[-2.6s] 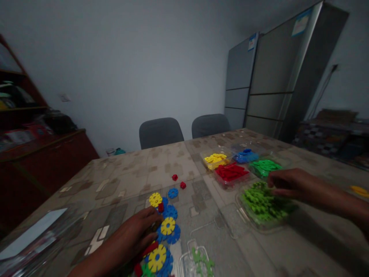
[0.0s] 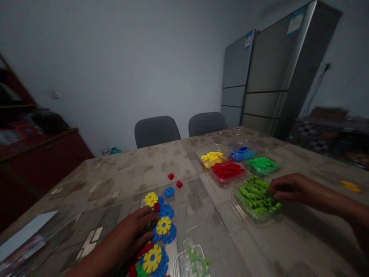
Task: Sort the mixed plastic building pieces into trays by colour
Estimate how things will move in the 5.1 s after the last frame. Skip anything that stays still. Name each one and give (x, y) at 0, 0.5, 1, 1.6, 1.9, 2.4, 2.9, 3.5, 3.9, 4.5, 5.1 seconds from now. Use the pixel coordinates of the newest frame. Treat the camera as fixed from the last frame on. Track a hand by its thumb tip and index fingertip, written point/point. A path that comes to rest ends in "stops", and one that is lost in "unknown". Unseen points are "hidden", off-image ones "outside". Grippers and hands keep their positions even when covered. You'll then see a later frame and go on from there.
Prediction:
clear tray of lime green pieces: (257, 199) (253, 200) (246, 203) stops
yellow snowflake disc: (164, 225) (164, 225) (164, 225) (164, 242) hidden hidden hidden hidden hidden hidden hidden
yellow snowflake disc: (152, 259) (152, 259) (152, 259) (152, 259) (153, 262) (154, 268) (170, 209) hidden hidden hidden hidden
yellow snowflake disc: (151, 199) (151, 199) (151, 199) (151, 199) (151, 199) (151, 199) (151, 199) (151, 199) (151, 199) (150, 202) (176, 203)
red building piece: hidden hidden (131, 237) (131, 237) (131, 237) (131, 237) (131, 237) (131, 237) (134, 239) (138, 246) (135, 250)
left hand: (151, 232)/(160, 223) (150, 231)/(160, 227) (128, 225)/(140, 212) (134, 232)/(143, 221) (135, 232)/(143, 220) (137, 229)/(145, 220) (136, 229)/(144, 222) (137, 227)/(146, 221) (138, 229)/(137, 233) (136, 251)/(141, 235) (135, 264)/(144, 247)
right hand: (271, 196)/(275, 199) (259, 193)/(263, 198) (177, 234)/(168, 229) (168, 247)/(160, 238) (157, 269)/(156, 245) outside/(154, 254) (172, 213)/(173, 211) (205, 146)/(205, 142) (171, 210)/(167, 213) (150, 209)/(152, 197) (177, 205)/(182, 208)

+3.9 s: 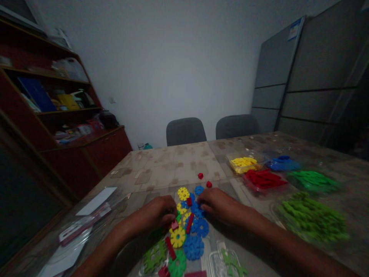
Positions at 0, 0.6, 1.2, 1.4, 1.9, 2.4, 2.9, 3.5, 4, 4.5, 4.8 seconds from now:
yellow snowflake disc: (183, 193) (183, 196) (207, 202) (219, 185) hidden hidden hidden hidden hidden hidden hidden
red toothed bar: (190, 223) (190, 223) (190, 223) (190, 223) (190, 223) (190, 223) (198, 229) (197, 231) (233, 178) hidden hidden
red building piece: (175, 225) (179, 231) (177, 234) (176, 233) (175, 229) (176, 229) (178, 235) (181, 245) (189, 226) (195, 217) (217, 198)
left hand: (175, 217)/(174, 221) (175, 236)/(178, 223) (174, 247)/(181, 234) (174, 235)/(182, 233) (169, 238)/(176, 235) (174, 240)/(186, 232) (189, 237)/(192, 229) (166, 252)/(174, 249) (181, 230)/(188, 229) (192, 221)/(196, 221) (213, 204)/(216, 203)
right hand: (204, 208)/(200, 210) (183, 202)/(183, 191) (209, 204)/(213, 208) (221, 187)/(227, 192) (245, 154)/(239, 154) (201, 226)/(193, 218) (210, 219)/(206, 221) (198, 239)/(195, 234) (232, 183)/(233, 185) (264, 157)/(259, 160) (278, 143)/(273, 146)

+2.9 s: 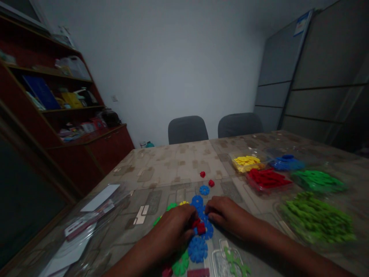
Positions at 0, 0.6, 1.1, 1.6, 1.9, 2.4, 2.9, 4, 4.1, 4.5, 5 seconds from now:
red toothed bar: (200, 227) (200, 230) (236, 177) hidden hidden hidden hidden hidden hidden hidden hidden
red toothed bar: (198, 272) (198, 272) hidden hidden hidden hidden hidden (196, 242) (195, 243) (211, 220) (225, 197)
small red block: hidden hidden hidden hidden hidden hidden hidden hidden (157, 249) (155, 253) (165, 238)
red building piece: (180, 233) (183, 242) (191, 224) (195, 215) (217, 197) hidden hidden hidden hidden hidden hidden
left hand: (191, 234)/(194, 227) (169, 249)/(177, 247) (183, 228)/(190, 227) (194, 219)/(198, 219) (216, 203)/(218, 202) (238, 173)/(243, 167) (152, 252)/(163, 233) (155, 256)/(162, 258) (151, 259)/(161, 256) (144, 269)/(160, 255) (162, 244)/(169, 243)
right hand: (212, 217)/(208, 220) (200, 237)/(197, 232) (235, 182)/(235, 184) (267, 156)/(263, 159) (283, 142)/(278, 145) (271, 157)/(263, 160) outside/(189, 258) (202, 247)/(198, 250) (200, 250)/(193, 253) outside (229, 197)/(228, 204)

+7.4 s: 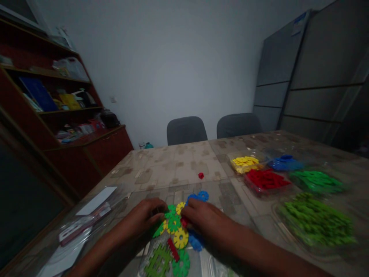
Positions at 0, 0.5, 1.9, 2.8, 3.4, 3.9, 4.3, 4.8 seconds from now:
red toothed bar: (174, 249) (174, 249) (173, 249) (203, 234) (202, 237) (234, 194) (252, 168) hidden
left hand: (163, 216)/(167, 216) (165, 215)/(167, 215) (172, 248)/(176, 248) (207, 241)/(204, 235) (190, 214)/(191, 210) (184, 212)/(188, 211) (181, 211)/(185, 211) (169, 214)/(173, 212)
right hand: (185, 226)/(186, 226) (272, 162)/(262, 159) (226, 241)/(218, 232) (215, 241)/(212, 241) (208, 247)/(200, 232) unknown

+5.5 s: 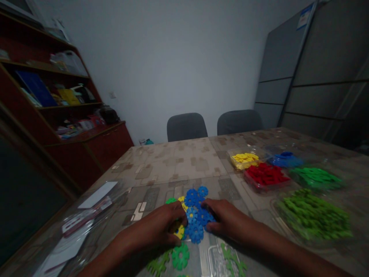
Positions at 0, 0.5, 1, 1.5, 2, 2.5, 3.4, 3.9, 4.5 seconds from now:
blue snowflake disc: (208, 220) (206, 223) (237, 184) (293, 149) hidden hidden hidden hidden hidden
blue snowflake disc: (202, 192) (202, 192) (202, 192) (202, 192) (202, 192) (203, 193) (201, 196) (198, 191) (254, 166)
left hand: (178, 243)/(185, 230) (178, 240)/(187, 228) (177, 240)/(186, 227) (178, 237)/(186, 227) (179, 222)/(184, 218) (178, 213)/(182, 208) (180, 210)/(182, 207) (180, 212)/(182, 208) (186, 209)/(196, 200)
right hand: (210, 230)/(202, 216) (209, 237)/(202, 216) (236, 187)/(234, 185) (286, 144)/(286, 146) (240, 174)/(233, 172) (203, 202)/(202, 189) (202, 202)/(196, 193) (200, 200)/(196, 192) (253, 171)/(248, 167)

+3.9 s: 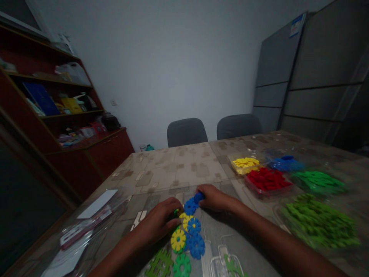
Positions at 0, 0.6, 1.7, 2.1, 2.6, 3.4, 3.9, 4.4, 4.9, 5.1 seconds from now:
blue snowflake disc: (199, 198) (255, 171) hidden hidden hidden hidden hidden hidden hidden hidden
yellow snowflake disc: hidden hidden (185, 226) (190, 229) (187, 217) (188, 219) (223, 165) hidden hidden hidden
yellow snowflake disc: (183, 211) (183, 211) (183, 211) (183, 211) (182, 214) (186, 219) (222, 165) hidden hidden hidden
blue snowflake disc: hidden hidden (162, 226) (150, 247) (150, 247) (150, 247) (150, 247) (150, 247) (150, 247) (146, 249)
left hand: (181, 221)/(183, 216) (186, 218)/(197, 207) (166, 219)/(172, 215) (165, 227)/(168, 221) (166, 243)/(175, 226) (182, 217)/(179, 217) (178, 211)/(178, 212) (167, 240)/(174, 227) (154, 246)/(165, 224) (151, 245)/(160, 226)
right hand: (201, 207)/(196, 199) (254, 176)/(249, 172) (197, 236)/(193, 230) (193, 236)/(190, 219) (193, 220)/(186, 212) (190, 225)/(187, 217) (226, 169)/(221, 166) (232, 163)/(225, 161) outside/(187, 257) outside/(169, 276)

